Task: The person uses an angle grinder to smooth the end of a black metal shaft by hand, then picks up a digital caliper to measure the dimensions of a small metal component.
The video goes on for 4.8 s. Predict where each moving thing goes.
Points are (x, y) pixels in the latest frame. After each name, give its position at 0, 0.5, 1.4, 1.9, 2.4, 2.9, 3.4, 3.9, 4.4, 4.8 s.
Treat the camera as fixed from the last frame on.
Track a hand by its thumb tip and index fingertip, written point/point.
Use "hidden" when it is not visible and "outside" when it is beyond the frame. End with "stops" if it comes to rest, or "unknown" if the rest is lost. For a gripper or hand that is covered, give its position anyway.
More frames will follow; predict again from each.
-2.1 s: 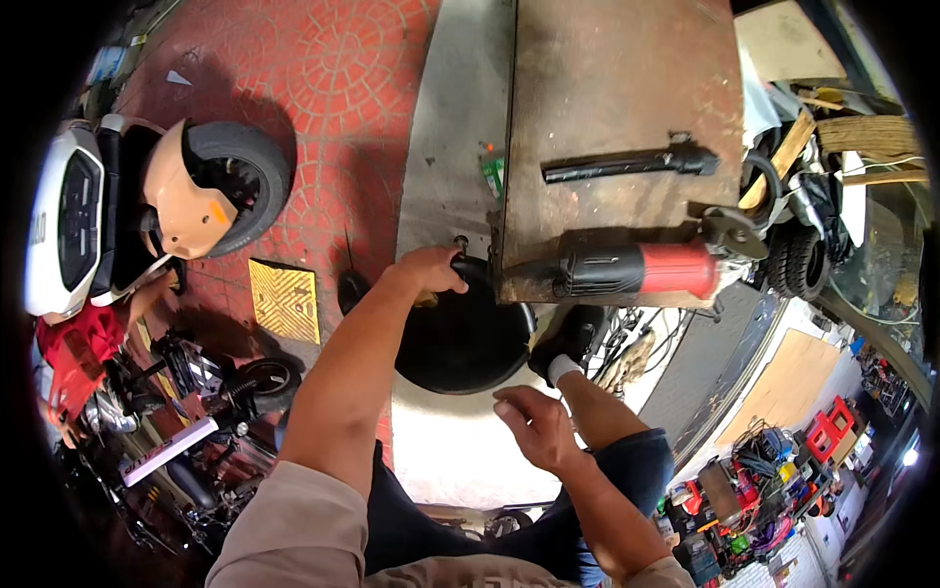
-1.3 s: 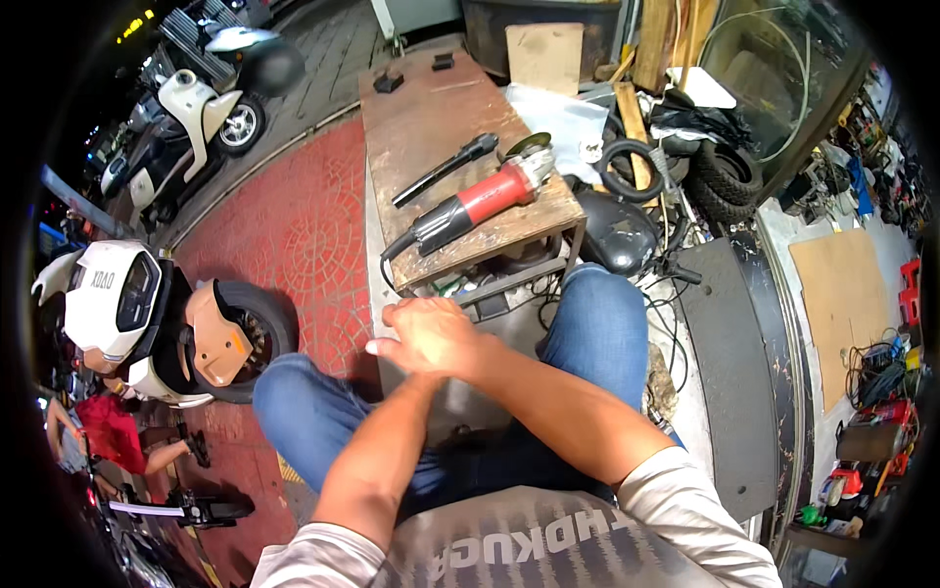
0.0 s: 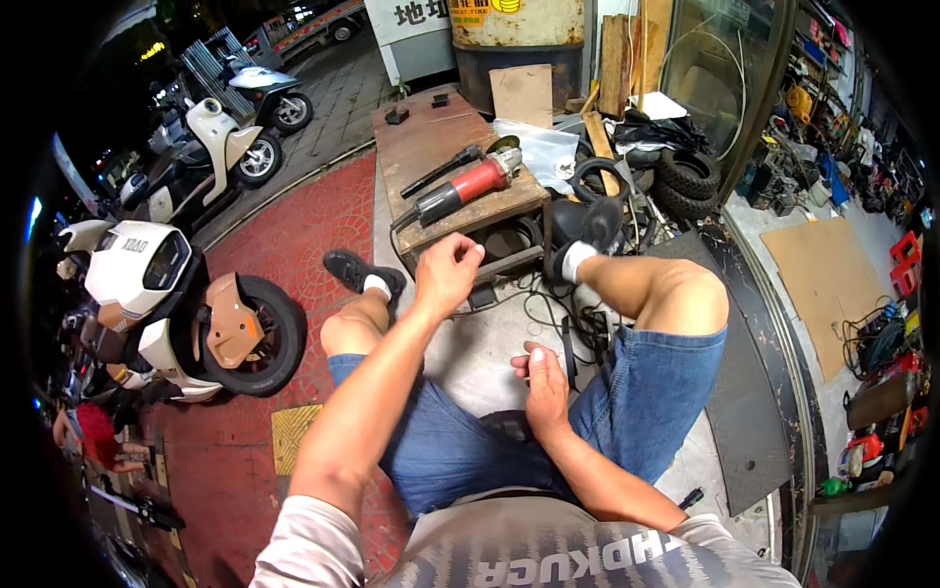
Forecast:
red and black angle grinder: (466, 187) (463, 187) (546, 195) (569, 219) (509, 193) (495, 189) (513, 188) (514, 192) (487, 175) (479, 147)
black metal shaft: (442, 171) (442, 171) (442, 171) (453, 168) (415, 183) (366, 228) (387, 227) (397, 222) (406, 167) (412, 156)
left hand: (479, 248)/(472, 253) (452, 231)/(440, 212) (546, 207)/(534, 211) (463, 179)/(452, 170) (406, 172)/(439, 180) (330, 229)/(389, 238) (361, 217)/(394, 245) (376, 211)/(418, 237) (433, 176)/(427, 167) (441, 158)/(429, 155)
right hand: (536, 352)/(525, 346) (503, 324)/(495, 323) (567, 166)/(551, 178) (585, 186)/(567, 199) (506, 156)/(499, 168) (502, 143)/(488, 160) (525, 145)/(501, 172) (524, 148)/(506, 174) (480, 166)/(493, 177) (457, 172)/(461, 170)

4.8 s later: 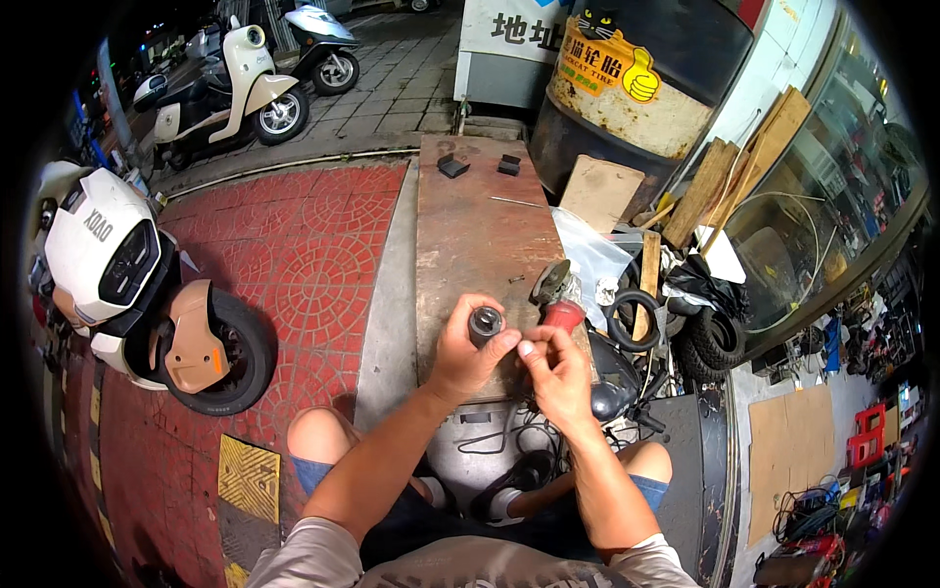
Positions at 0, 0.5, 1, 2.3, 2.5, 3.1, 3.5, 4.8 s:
red and black angle grinder: (557, 322) (557, 322) (557, 322) (557, 322) (557, 322) (555, 349) (547, 354) (528, 417)
black metal shaft: (482, 329) (494, 336) (487, 323) (515, 324) (515, 332) (475, 402) (476, 429) (403, 394)
left hand: (514, 332)/(498, 314) (522, 359)/(511, 338) (513, 341)/(501, 319) (543, 348)/(533, 315) (527, 355)/(521, 329) (492, 405)/(489, 414) (495, 428)/(494, 416) (421, 408)/(407, 395)
right hand: (522, 347)/(526, 339) (476, 365)/(484, 322) (477, 352)/(489, 312) (524, 338)/(532, 311) (548, 344)/(554, 315) (553, 308)/(559, 310) (570, 311)/(567, 312) (495, 404)/(512, 359)

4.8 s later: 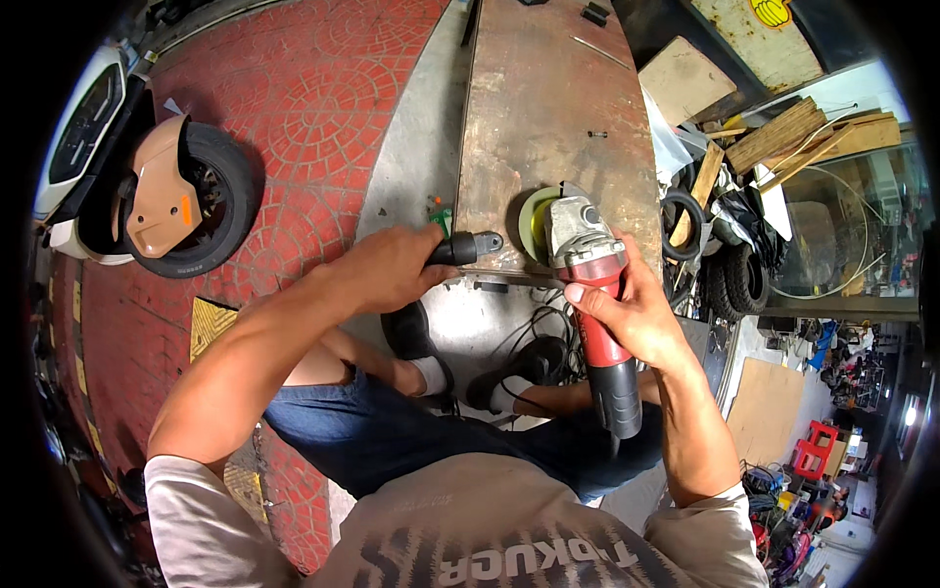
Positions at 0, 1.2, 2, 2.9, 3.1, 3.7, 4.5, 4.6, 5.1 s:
red and black angle grinder: (599, 316) (579, 322) (574, 322) (577, 324) stops
right hand: (566, 291)/(589, 233) (549, 302)/(580, 239) (544, 308)/(570, 239) (546, 314)/(573, 247) (544, 316)/(569, 248) (544, 318)/(573, 251) (548, 317)/(577, 255) (549, 318)/(580, 256) unknown

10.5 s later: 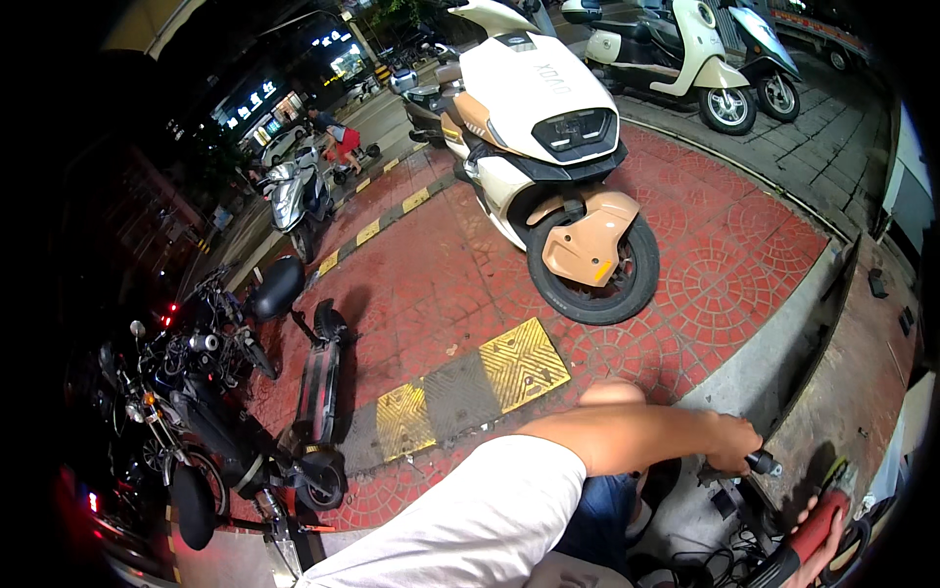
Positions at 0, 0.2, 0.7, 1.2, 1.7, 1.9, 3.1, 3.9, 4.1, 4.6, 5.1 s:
red and black angle grinder: (812, 534) (800, 532) (773, 562) (765, 546) stops
right hand: (842, 509)/(830, 493) (834, 497)/(833, 487) (804, 534)/(800, 524) (779, 525)/(798, 500) (777, 520)/(795, 495) stops

